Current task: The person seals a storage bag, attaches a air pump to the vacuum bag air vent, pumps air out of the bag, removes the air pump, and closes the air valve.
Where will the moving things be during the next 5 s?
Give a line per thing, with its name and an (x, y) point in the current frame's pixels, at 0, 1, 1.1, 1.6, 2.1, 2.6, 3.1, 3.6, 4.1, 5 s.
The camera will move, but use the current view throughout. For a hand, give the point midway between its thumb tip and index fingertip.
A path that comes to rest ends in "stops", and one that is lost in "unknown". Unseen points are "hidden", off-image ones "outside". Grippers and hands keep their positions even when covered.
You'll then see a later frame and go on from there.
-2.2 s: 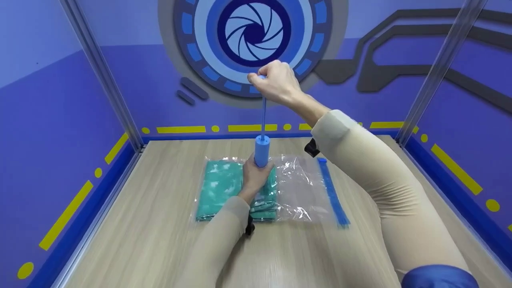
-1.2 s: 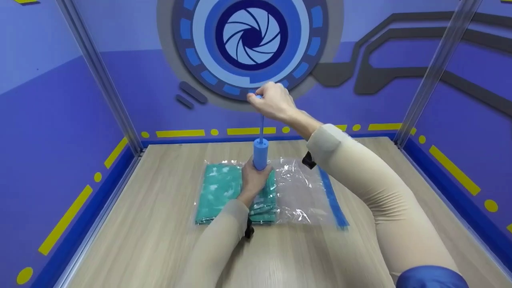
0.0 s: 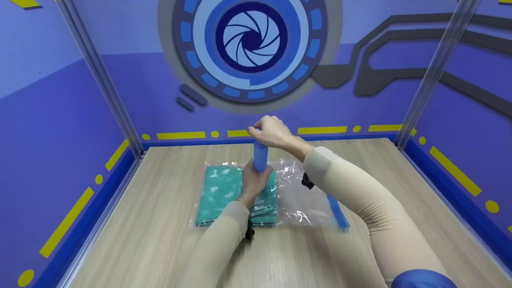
right hand: (259, 136) (260, 131) (260, 128) (261, 109) (261, 92) (261, 87) (259, 90) (259, 101) (258, 116) (258, 141)

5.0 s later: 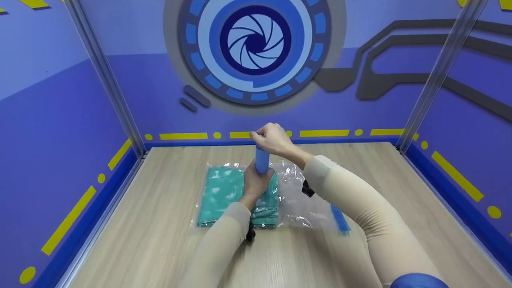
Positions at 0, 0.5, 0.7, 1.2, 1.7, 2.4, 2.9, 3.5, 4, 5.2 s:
right hand: (260, 143) (262, 134) (262, 127) (264, 104) (264, 89) (265, 95) (263, 110) (261, 127) (260, 142) (263, 108)

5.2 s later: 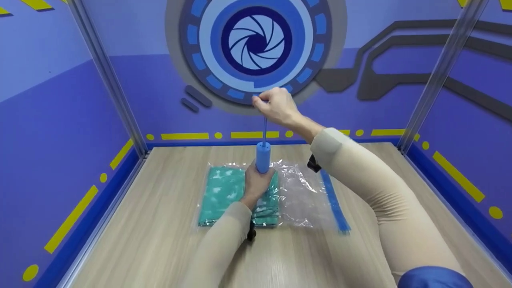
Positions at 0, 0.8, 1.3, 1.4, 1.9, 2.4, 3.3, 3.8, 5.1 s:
right hand: (263, 108) (265, 89) (266, 93) (265, 96) (264, 111) (261, 130) (261, 139) (263, 112) (265, 91)

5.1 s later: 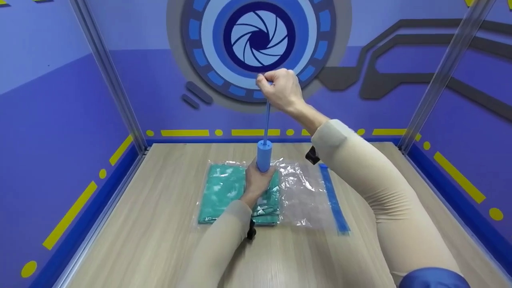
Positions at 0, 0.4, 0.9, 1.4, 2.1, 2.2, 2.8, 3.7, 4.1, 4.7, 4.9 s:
right hand: (268, 89) (268, 100) (265, 115) (264, 134) (263, 137) (263, 134) (267, 112) (269, 87) (272, 92) (267, 105) (265, 112)

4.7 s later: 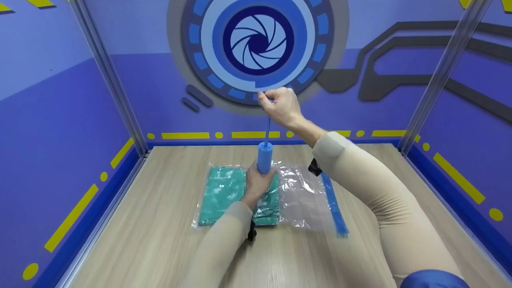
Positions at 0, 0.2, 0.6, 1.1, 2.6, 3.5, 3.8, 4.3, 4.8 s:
right hand: (267, 107) (264, 114) (264, 126) (265, 140) (268, 93) (269, 99) (269, 103) (265, 121) (264, 139)

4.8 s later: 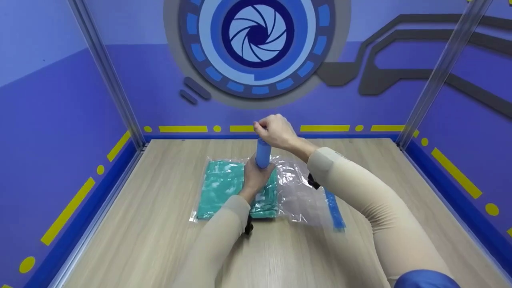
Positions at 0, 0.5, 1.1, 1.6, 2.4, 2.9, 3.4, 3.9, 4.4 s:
right hand: (263, 133) (263, 135) (267, 110) (271, 91) (266, 107) (264, 125) (262, 136) (262, 131) (262, 122)

